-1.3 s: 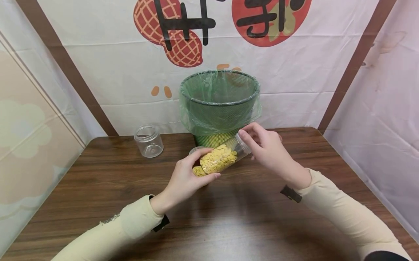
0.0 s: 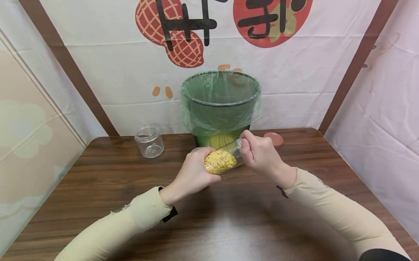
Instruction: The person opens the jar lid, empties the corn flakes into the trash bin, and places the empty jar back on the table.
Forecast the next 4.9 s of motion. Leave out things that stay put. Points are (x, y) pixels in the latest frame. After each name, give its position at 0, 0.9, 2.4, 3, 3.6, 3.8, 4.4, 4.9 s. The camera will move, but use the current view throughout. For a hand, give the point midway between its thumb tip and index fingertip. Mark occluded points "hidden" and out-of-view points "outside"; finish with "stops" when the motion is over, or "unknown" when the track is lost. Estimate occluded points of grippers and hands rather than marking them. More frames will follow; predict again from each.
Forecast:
right hand: (235, 142) (237, 141) (243, 148) (231, 142) (240, 143) stops

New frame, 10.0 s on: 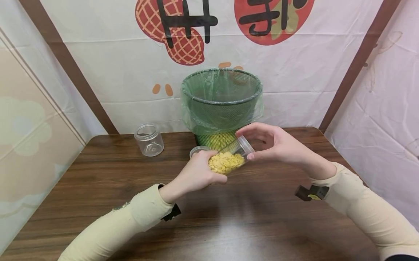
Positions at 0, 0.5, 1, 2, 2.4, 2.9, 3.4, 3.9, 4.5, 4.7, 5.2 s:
right hand: (234, 146) (235, 134) (234, 138) (237, 143) (241, 129) (234, 139) (235, 143) stops

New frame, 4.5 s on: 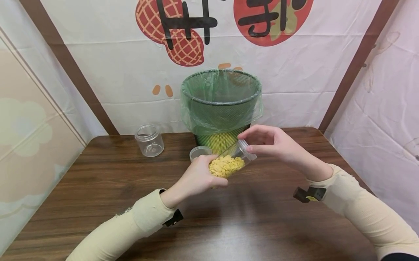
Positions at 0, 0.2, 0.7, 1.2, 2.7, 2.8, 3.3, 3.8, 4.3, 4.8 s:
tall clear jar of corn flakes: (230, 162) (230, 162) (230, 162) (228, 156) (209, 149) (208, 149) (197, 146) (192, 144) (189, 144) (188, 145)
small clear plastic lid: (247, 149) (248, 149) (248, 149) (253, 139) (265, 139) (266, 140) (268, 144) (272, 147) (277, 152) (279, 154)
left hand: (217, 176) (217, 177) (219, 178) (220, 171) (207, 161) (206, 161) (197, 158) (192, 157) (189, 156) (188, 157)
right hand: (234, 143) (234, 144) (235, 143) (241, 133) (253, 134) (253, 135) (255, 140) (259, 143) (265, 147) (265, 151)

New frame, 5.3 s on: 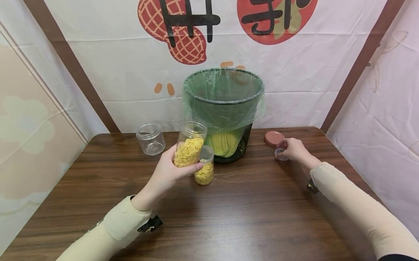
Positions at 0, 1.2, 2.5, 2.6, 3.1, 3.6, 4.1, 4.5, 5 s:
tall clear jar of corn flakes: (190, 146) (189, 146) (185, 142) (184, 141) (182, 138) (183, 133) (184, 127) (181, 126) (179, 117)
left hand: (189, 158) (189, 157) (183, 155) (183, 153) (181, 149) (181, 146) (182, 141) (181, 139) (179, 131)
right hand: (268, 151) (267, 150) (266, 117) (264, 113) (261, 91) (257, 83) (253, 86) stops

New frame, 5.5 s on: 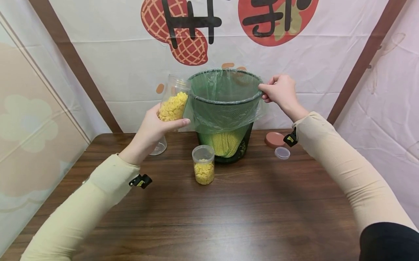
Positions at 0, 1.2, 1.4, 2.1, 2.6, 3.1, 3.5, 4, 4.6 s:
tall clear jar of corn flakes: (175, 100) (179, 72) (180, 68) (190, 74) (193, 73) (197, 75) (198, 78) stops
left hand: (175, 115) (169, 82) (168, 77) (176, 73) (175, 72) (178, 73) (181, 71) stops

